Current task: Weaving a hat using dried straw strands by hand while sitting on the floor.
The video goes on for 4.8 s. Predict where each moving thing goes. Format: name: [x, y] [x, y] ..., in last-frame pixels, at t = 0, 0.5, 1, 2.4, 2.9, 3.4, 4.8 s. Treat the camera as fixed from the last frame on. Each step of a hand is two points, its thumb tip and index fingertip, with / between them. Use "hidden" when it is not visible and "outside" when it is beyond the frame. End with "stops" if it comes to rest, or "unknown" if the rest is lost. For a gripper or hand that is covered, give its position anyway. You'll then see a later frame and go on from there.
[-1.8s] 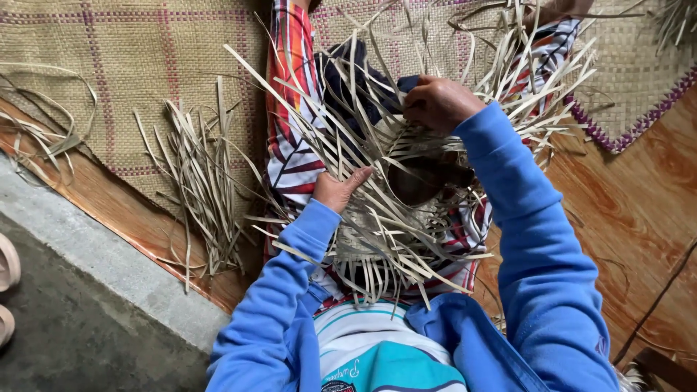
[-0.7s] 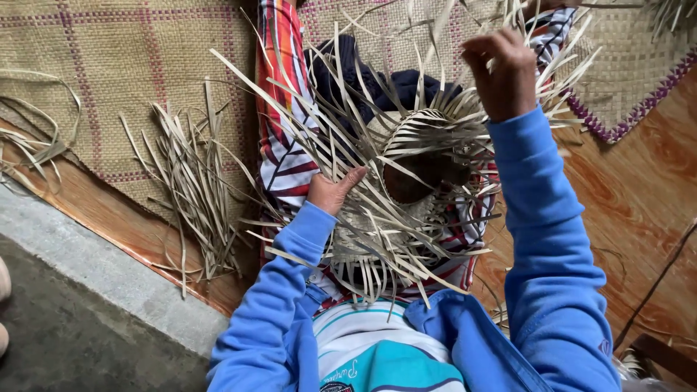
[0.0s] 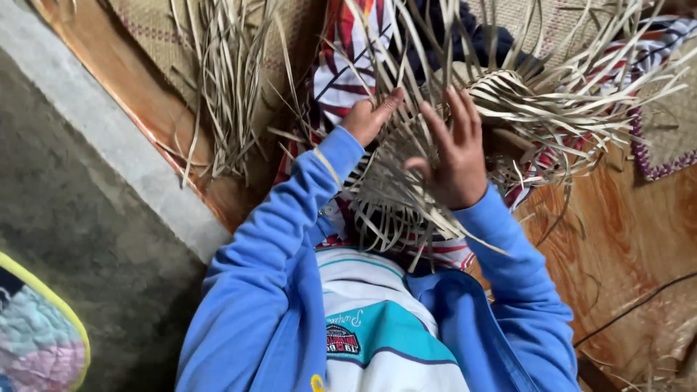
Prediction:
partly woven straw hat: [463, 136] [436, 144] stops
single dried straw strand: hidden hidden hidden hidden [286, 92] [192, 163] [422, 120]
left hand: [403, 98]/[393, 121] [326, 70]/[331, 68] [120, 97]/[122, 86] [239, 117]/[235, 116] [271, 136]/[263, 141] [120, 147]/[111, 143] [328, 178]/[324, 178]
right hand: [403, 163]/[422, 105] [399, 182]/[405, 142] [539, 165]/[545, 157] unknown

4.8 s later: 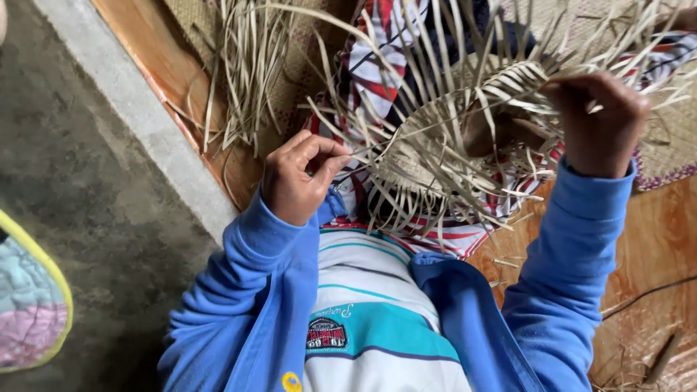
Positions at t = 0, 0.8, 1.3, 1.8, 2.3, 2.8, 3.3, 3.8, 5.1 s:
single dried straw strand: [446, 120] [417, 95] [403, 103] [407, 128] [405, 127] [394, 135] [394, 143] [396, 141] [416, 118]
left hand: [345, 159]/[342, 157] [338, 129]/[330, 130] [345, 147]/[340, 146] [351, 167]/[343, 168] [353, 174]/[345, 173] [330, 182]/[324, 184] [323, 194]/[316, 195] [319, 181]/[316, 178] [365, 99]/[353, 88]
right hand: [541, 86]/[551, 88] [490, 69]/[501, 66] [466, 61]/[470, 57] [462, 93]/[466, 82] [462, 91]/[466, 79] [461, 96]/[466, 82] [464, 100]/[470, 89] [459, 102]/[470, 95] [467, 97]/[471, 88]

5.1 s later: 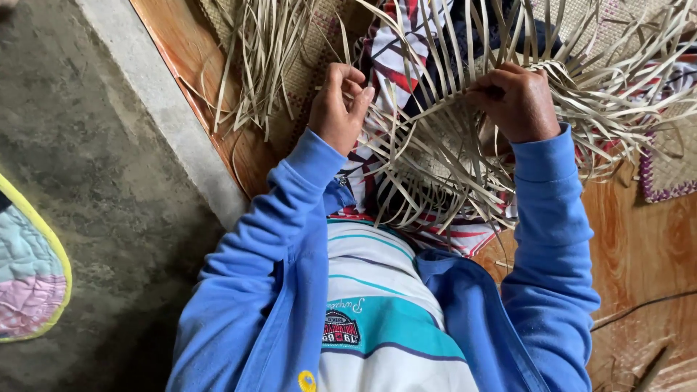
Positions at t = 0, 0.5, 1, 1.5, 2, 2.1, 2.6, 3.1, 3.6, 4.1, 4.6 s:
partly woven straw hat: [479, 125] [479, 125] [479, 125] [479, 125] [479, 125] [479, 125] [473, 126] [474, 128] [485, 126] [493, 123] [487, 122]
single dried straw strand: [419, 114] [433, 112] [416, 110] hidden hidden hidden hidden hidden hidden hidden hidden
left hand: [370, 92]/[358, 80] [399, 128]/[390, 131] [364, 131]/[361, 133] [305, 142]/[305, 138] [263, 93]/[262, 84] [262, 97]/[261, 87] [381, 162]/[361, 162] [384, 171]/[381, 161] [407, 140]/[389, 129] [411, 130]/[407, 113] [411, 128]/[414, 109]
right hand: [471, 95]/[476, 86] [472, 96]/[477, 87] [468, 89]/[475, 80] [511, 61]/[517, 57] [538, 69]/[537, 66] [525, 71]/[525, 68] [428, 152]/[430, 124] [432, 145]/[426, 139] [430, 144]/[431, 128] [433, 149]/[440, 125] [433, 151]/[432, 134]

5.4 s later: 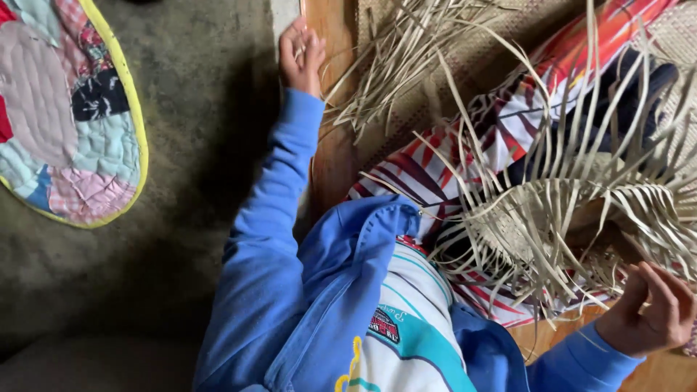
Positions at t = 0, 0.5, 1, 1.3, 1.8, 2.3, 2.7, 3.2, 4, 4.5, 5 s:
pile of loose straw strands: [405, 60] [405, 60] [404, 30] [411, 45] [409, 31] [386, 22] [385, 23] [391, 26] [342, 95] stops
single dried straw strand: hidden hidden hidden hidden hidden hidden hidden hidden [612, 192] [542, 172] [597, 187]
left hand: [313, 39]/[302, 21] [397, 109]/[396, 108] [374, 58]/[363, 66] [437, 90]/[438, 86] [449, 68]/[470, 60] [378, 37]/[380, 31] [391, 59]/[383, 57] [383, 43]/[382, 42] [559, 171]/[554, 172] [471, 154]/[474, 146] [532, 176]/[538, 168]
right hand: [641, 262]/[644, 267] [628, 259]/[637, 259] [630, 260]/[637, 260] [628, 264]/[636, 264] [618, 272]/[627, 270] [620, 272]/[632, 270] [618, 273]/[627, 271] [615, 263]/[621, 262] [644, 201]/[650, 210] [605, 191]/[613, 198] [587, 171]/[592, 162]

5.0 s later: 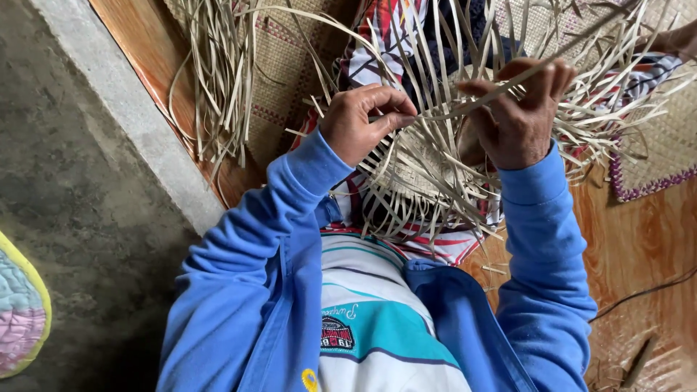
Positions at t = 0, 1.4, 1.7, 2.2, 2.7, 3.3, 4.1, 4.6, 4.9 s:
partly woven straw hat: [463, 136] [440, 126] [440, 126] [440, 126] [438, 127] [449, 128] stops
single dried straw strand: [474, 105] [385, 145] [369, 165] [361, 174] [365, 167] [388, 150] [389, 150] [418, 123] [399, 139]
left hand: [411, 123]/[411, 114] [356, 180]/[354, 163] [333, 199]/[329, 185] [333, 157]/[337, 160] [358, 169]/[357, 166] [380, 167]/[368, 164] [383, 170]/[371, 169] [374, 170]/[369, 171] [372, 171]/[370, 175]
right hand: [465, 90]/[462, 82] [404, 121]/[409, 123] [397, 125]/[412, 123] [395, 127]/[407, 125] [397, 128]/[405, 124] [397, 132]/[403, 132] [392, 134]/[397, 132] [461, 75]/[482, 67] [414, 103]/[419, 105]

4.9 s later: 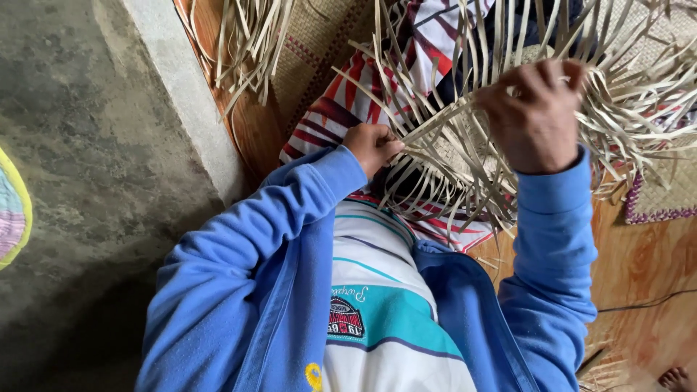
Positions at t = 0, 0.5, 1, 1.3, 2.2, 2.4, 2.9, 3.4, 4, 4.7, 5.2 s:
partly woven straw hat: [495, 125] [502, 127] [513, 135] [519, 134] [509, 132] stops
single dried straw strand: [438, 120] [427, 127] [454, 119] [454, 111] [396, 162] stops
single dried straw strand: hidden hidden hidden hidden outside [294, 0] [346, 40] [345, 43] [379, 81] [410, 58] [419, 130]
left hand: [399, 147]/[395, 150] [403, 147]/[392, 141] [397, 151]/[394, 148] [393, 149]/[389, 146] [384, 35]/[380, 24] [388, 45]/[381, 35] [420, 65]/[414, 58] [421, 64]/[415, 58] [465, 112]/[465, 98] [357, 69]/[347, 57] [374, 128]/[375, 128]
right hand: [473, 86]/[478, 89] [451, 110]/[460, 114] [523, 77]/[542, 77] [579, 51]/[589, 59] [492, 119]/[477, 106] [507, 93]/[490, 79] [512, 100]/[501, 72] [550, 88]/[539, 70] [480, 130]/[479, 120] [504, 39]/[510, 40] [445, 120]/[454, 111]

